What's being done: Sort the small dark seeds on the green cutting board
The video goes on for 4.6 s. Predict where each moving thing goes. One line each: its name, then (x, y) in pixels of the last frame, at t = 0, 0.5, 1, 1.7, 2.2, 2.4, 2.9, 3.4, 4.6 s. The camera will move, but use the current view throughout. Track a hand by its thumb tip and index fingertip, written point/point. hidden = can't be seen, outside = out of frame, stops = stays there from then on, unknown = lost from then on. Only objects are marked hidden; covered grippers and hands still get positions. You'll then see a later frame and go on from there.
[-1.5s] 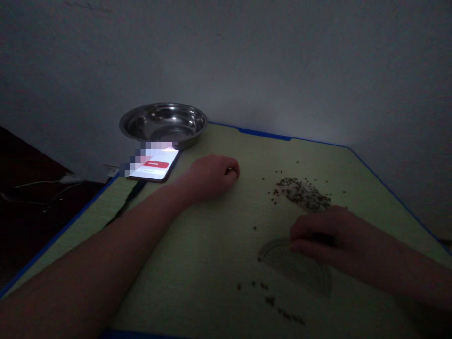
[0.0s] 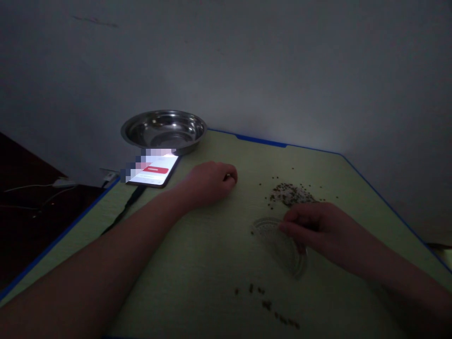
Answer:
clear plastic protractor: (280, 246) (278, 247) (287, 229) (270, 207) (264, 190) (269, 186) (302, 185) (252, 226) (276, 275)
right hand: (278, 226)/(290, 243) (276, 225)/(288, 241) (288, 210)/(298, 227) (275, 190)/(280, 202) (271, 175)/(274, 185) (276, 174)/(280, 182) (313, 175)/(312, 187) (253, 214)/(246, 217) (271, 253)/(268, 257)

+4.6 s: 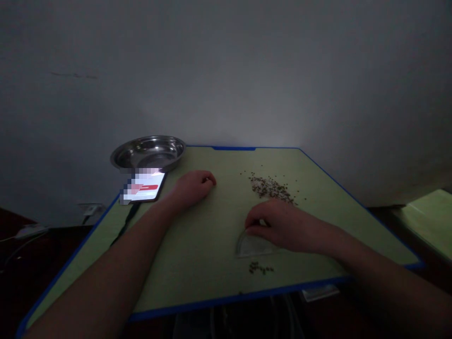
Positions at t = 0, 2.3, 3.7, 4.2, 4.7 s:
clear plastic protractor: (254, 244) hidden hidden (318, 179) (237, 162)
left hand: (209, 184)/(215, 186) (183, 161)/(176, 155) (162, 168)/(158, 172) (210, 178)/(209, 181) (212, 180)/(210, 182)

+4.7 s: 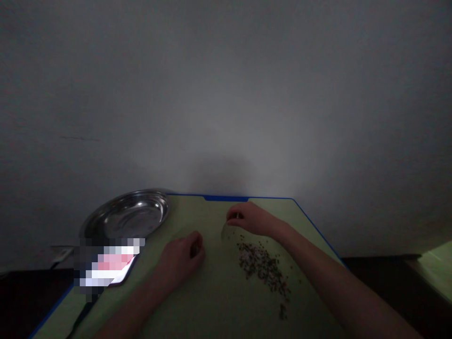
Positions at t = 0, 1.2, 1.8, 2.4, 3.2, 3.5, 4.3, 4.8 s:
clear plastic protractor: (229, 229) (251, 226) (277, 234) (296, 264) (319, 324) (311, 336) outside outside
small cluster of dark seeds: (282, 311) (282, 311) (282, 311) (282, 311) (289, 310) (290, 323) (288, 338) outside
right hand: (229, 223)/(227, 224) (246, 222)/(244, 224) (270, 233)/(269, 232) (292, 259)/(293, 259) (308, 297)/(315, 307) (299, 305)/(309, 319) (334, 335)/(330, 332) outside/(312, 336)

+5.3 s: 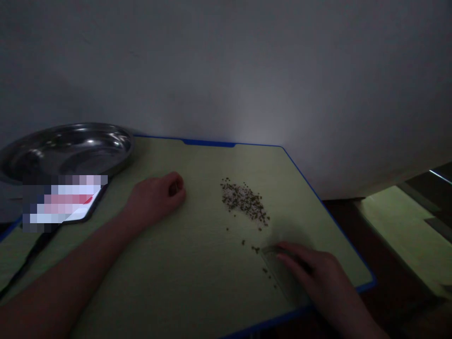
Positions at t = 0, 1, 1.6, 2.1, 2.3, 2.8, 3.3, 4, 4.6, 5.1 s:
clear plastic protractor: (282, 274) (274, 272) (262, 267) (254, 266) (243, 268) (248, 272) (231, 278) (219, 313) (231, 301) (303, 250)
small cluster of dark seeds: (259, 259) (255, 260) (248, 267) (243, 276) (238, 281) (234, 296) (230, 297) (220, 334) hidden hidden
right hand: (283, 257)/(273, 250) (273, 253)/(263, 245) (261, 254)/(251, 246) (250, 254)/(241, 246) (238, 255)/(231, 248) (245, 255)/(240, 254) (228, 259)/(235, 260) (209, 295)/(223, 288) (226, 287)/(244, 285) (309, 243)/(309, 249)

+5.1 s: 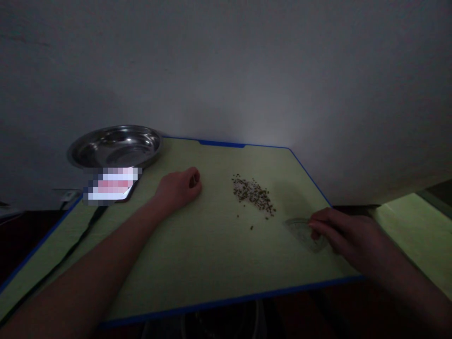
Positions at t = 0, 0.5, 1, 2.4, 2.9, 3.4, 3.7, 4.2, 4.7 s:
clear plastic protractor: (304, 234) (266, 236) (255, 200) (222, 184) (250, 186) (278, 160) (274, 169) (270, 184) (253, 183)
right hand: (310, 226)/(310, 234) (274, 231)/(265, 230) (258, 200)/(251, 199) (234, 181)/(227, 185) (263, 188)/(256, 191) (283, 160)/(279, 157) (274, 164)/(273, 163) (269, 181)/(264, 178) (258, 180)/(254, 178)

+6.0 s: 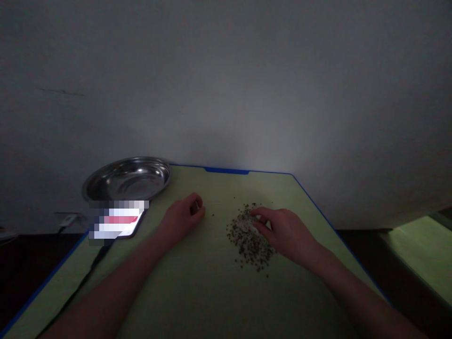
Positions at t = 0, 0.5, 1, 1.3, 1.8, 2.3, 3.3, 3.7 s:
clear plastic protractor: (251, 226) (249, 233) (252, 233) (245, 239) (267, 228) (266, 222) (261, 222) (272, 216)
left hand: (202, 210)/(199, 211) (200, 205)/(196, 206) (197, 202)/(192, 202) stops
right hand: (256, 223)/(249, 216) (256, 227)/(250, 220) (259, 227)/(253, 219) (251, 239)/(244, 231) (269, 222)/(263, 217) (272, 214)/(268, 209) (266, 216)/(260, 211) (276, 211)/(270, 206)

